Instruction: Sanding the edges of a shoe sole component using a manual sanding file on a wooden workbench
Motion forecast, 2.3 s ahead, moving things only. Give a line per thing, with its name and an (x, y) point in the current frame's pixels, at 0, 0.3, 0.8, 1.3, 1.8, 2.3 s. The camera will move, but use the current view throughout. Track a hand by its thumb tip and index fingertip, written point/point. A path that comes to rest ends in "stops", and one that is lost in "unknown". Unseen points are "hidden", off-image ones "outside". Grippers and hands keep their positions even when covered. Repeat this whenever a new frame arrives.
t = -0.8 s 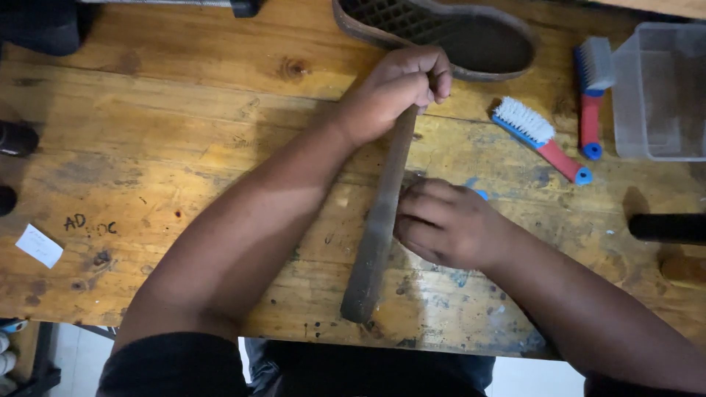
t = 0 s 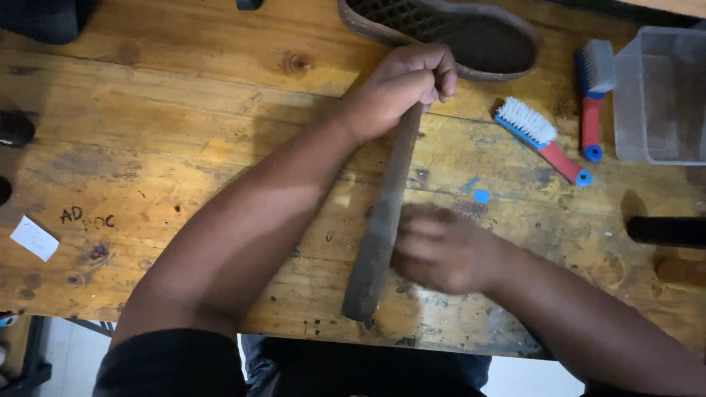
small dark sanding piece: (399, 234) (399, 222) (405, 200) (397, 229) (406, 190) (398, 228)
right hand: (389, 270)/(393, 265) (398, 247)/(404, 251) (399, 208)/(417, 224) (394, 253)/(402, 257) (398, 195)/(413, 209) (390, 254)/(395, 250)

